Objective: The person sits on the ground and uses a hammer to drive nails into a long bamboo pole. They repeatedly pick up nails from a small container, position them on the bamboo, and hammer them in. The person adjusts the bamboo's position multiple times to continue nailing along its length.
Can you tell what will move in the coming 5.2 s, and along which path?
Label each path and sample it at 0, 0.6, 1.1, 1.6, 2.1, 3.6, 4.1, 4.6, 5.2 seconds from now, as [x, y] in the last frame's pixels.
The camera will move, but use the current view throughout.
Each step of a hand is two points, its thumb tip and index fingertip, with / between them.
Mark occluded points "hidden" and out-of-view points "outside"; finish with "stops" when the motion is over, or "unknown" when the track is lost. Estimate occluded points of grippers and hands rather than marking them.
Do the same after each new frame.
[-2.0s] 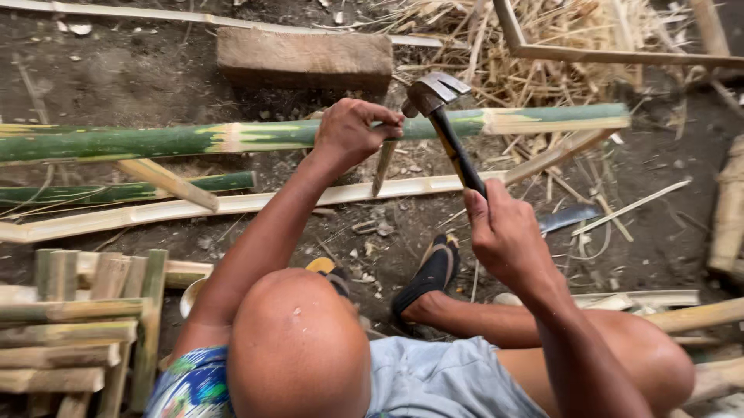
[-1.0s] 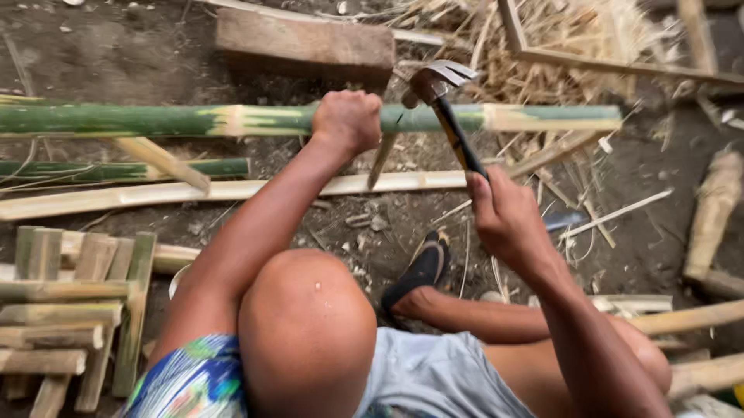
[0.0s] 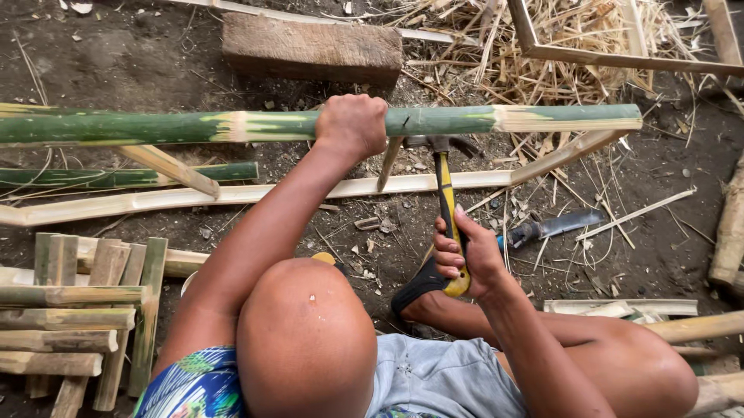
claw hammer with yellow and black handle: [445, 192] [454, 143] [450, 145] [453, 146] [455, 149] [459, 141] [517, 120] [588, 101] [527, 122]
left hand: [378, 121]/[369, 128] [378, 122]/[368, 130] [393, 140]/[372, 126] [402, 152]/[371, 130] [400, 153]/[372, 129] [375, 130]/[364, 137] [379, 129]/[370, 131] [374, 136]/[365, 134] [370, 127]/[360, 131]
right hand: [462, 206]/[446, 226] [466, 156]/[460, 178] [467, 161]/[459, 182] [470, 155]/[463, 177] [473, 162]/[466, 185] [488, 198]/[492, 207] [530, 185]/[519, 194] [586, 193]/[554, 208] [519, 180]/[506, 188]

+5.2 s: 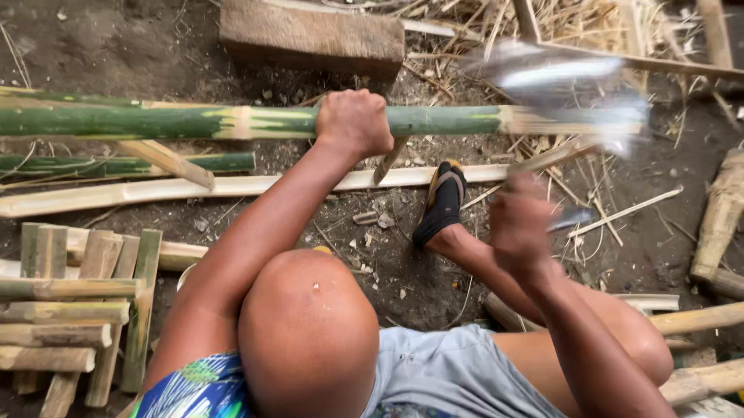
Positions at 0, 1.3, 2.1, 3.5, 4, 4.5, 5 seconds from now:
claw hammer with yellow and black handle: [537, 134] [463, 111] [465, 132] [588, 133] [688, 134] outside outside
ladder-like bamboo frame: [294, 122] [319, 133] [319, 133] [313, 144] [304, 138] stops
left hand: [378, 129]/[367, 132] [354, 153]/[349, 153] [376, 196]/[379, 187] [420, 126]/[422, 128] [419, 131]/[421, 132] [415, 171]/[380, 140] [419, 167]/[378, 144]
right hand: [527, 191]/[512, 197] [452, 179]/[445, 200] [446, 176]/[440, 194] [559, 195]/[543, 213] [598, 200]/[557, 217] [678, 203]/[631, 220] [610, 184]/[588, 211]

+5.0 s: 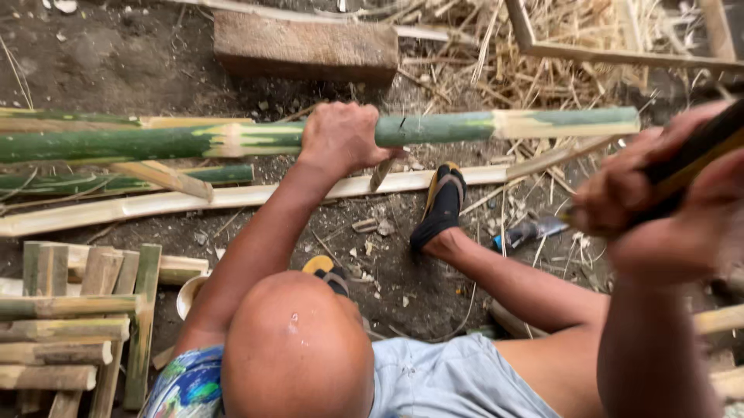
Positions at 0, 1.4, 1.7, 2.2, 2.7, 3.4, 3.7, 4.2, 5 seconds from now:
claw hammer with yellow and black handle: [703, 151] [463, 154] [476, 229] [390, 263] stops
ladder-like bamboo frame: [285, 138] [299, 146] [297, 140] [299, 144] [278, 144] [263, 135] [268, 148] [270, 148] [275, 171]
left hand: [403, 165]/[362, 144] [418, 163]/[377, 140] [407, 152]/[382, 129] [400, 132]/[398, 126] [201, 196]/[164, 192] [193, 211]/[182, 210] [191, 210]/[183, 212] [147, 191]/[141, 196] [79, 173]/[60, 173]
right hand: [587, 168]/[569, 196] [503, 186]/[506, 203] [491, 243]/[505, 248] [408, 263]/[411, 241] [351, 201]/[358, 188] [358, 198]/[364, 197] [365, 208]/[369, 213] [400, 185]/[411, 200] [406, 136]/[417, 160]

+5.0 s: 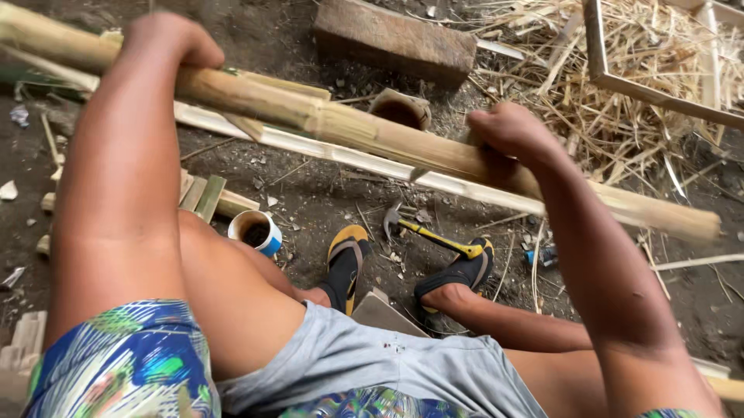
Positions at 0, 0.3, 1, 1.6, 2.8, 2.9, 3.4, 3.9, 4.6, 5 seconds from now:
claw hammer with yellow and black handle: [425, 233] [425, 233] [425, 233] [425, 233] [425, 233] [425, 233] [425, 233] [425, 233] [466, 216] [523, 136]
ladder-like bamboo frame: [343, 125] [335, 140] [362, 117] [349, 119] [341, 103] [344, 105] [359, 113] [353, 122] stops
small metal nail: hidden hidden hidden hidden hidden hidden [477, 110] [439, 105] [457, 120] [457, 121]
left hand: [184, 91]/[169, 88] [197, 90]/[183, 86] [336, 117]/[337, 112] [456, 153]/[450, 124] [441, 95]/[441, 104] [444, 97]/[442, 107] [457, 114]/[465, 107] [450, 88]/[453, 90] [452, 131]/[455, 124] [449, 135]/[456, 128]
right hand: [472, 115]/[476, 142] [431, 175]/[449, 126] [440, 142]/[457, 118] [484, 167]/[492, 146] [396, 118]/[396, 119] [415, 118]/[413, 119] [487, 107]/[484, 110] [448, 159]/[448, 171] [489, 255]/[493, 256] [526, 195]/[523, 205]

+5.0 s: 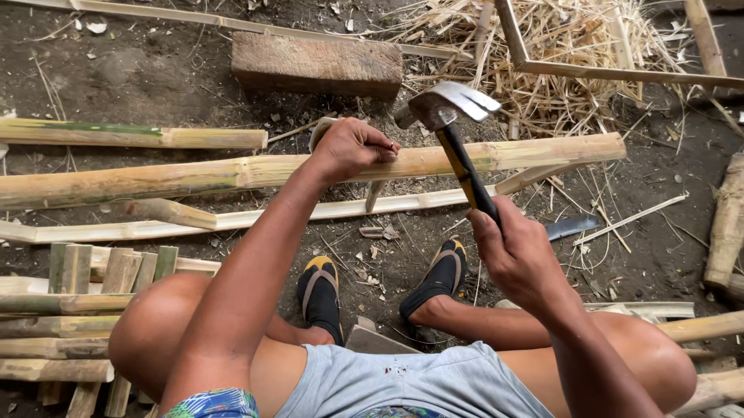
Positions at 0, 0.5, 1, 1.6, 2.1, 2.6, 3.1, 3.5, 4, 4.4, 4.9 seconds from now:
claw hammer with yellow and black handle: [458, 160] [450, 173] [445, 174] [446, 210] [405, 141] [401, 138] [399, 135] [411, 138] [447, 226] [448, 167] [484, 155]
ladder-like bamboo frame: [291, 170] [295, 172] [289, 176] [297, 192] [296, 219] [296, 217] [294, 215] [292, 204] [289, 176] [291, 169] [299, 176]
left hand: [394, 159]/[399, 151] [396, 161]/[401, 155] [394, 165]/[397, 160] [393, 209]/[369, 179] [390, 216]/[357, 201] [385, 217]/[358, 200] [391, 215]/[358, 200] [381, 209]/[360, 183] [380, 193]/[353, 173] stops
right hand: [476, 215]/[476, 223] [482, 212]/[489, 219] [479, 211]/[487, 232] [435, 231]/[446, 241] [397, 186]/[395, 183] [395, 188]/[395, 186] [396, 186]/[394, 183] [406, 189]/[403, 189] [479, 256]/[490, 266] [482, 215]/[488, 227] [511, 204]/[506, 220]

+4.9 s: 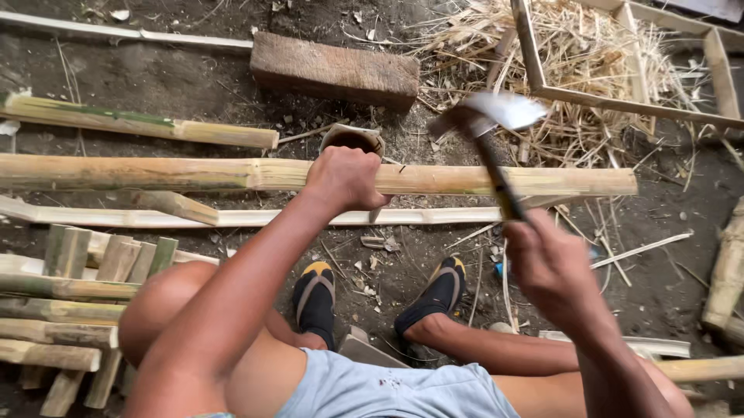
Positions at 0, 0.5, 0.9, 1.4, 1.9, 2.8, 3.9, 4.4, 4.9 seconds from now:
claw hammer with yellow and black handle: [494, 172] [614, 112] [527, 143] [453, 120] [417, 62] [432, 76] [436, 61] [455, 104] [437, 146]
ladder-like bamboo frame: [298, 175] [294, 167] [294, 171] [294, 138] [296, 84] [301, 118] [296, 102] [291, 114] [294, 119]
left hand: [381, 196]/[358, 176] [379, 193]/[361, 173] [379, 194]/[361, 173] [381, 159]/[356, 142] [376, 143]/[358, 136] [333, 131]/[333, 133] [373, 184]/[375, 185] [380, 95]/[382, 100] [390, 114]/[389, 117]
right hand: [517, 224]/[510, 240] [579, 210]/[552, 228] [548, 211]/[532, 227] [465, 166]/[475, 185] [410, 67]/[412, 78] [429, 97]/[421, 110] [429, 83]/[425, 97] [450, 155]/[441, 162] [453, 197]/[447, 209]

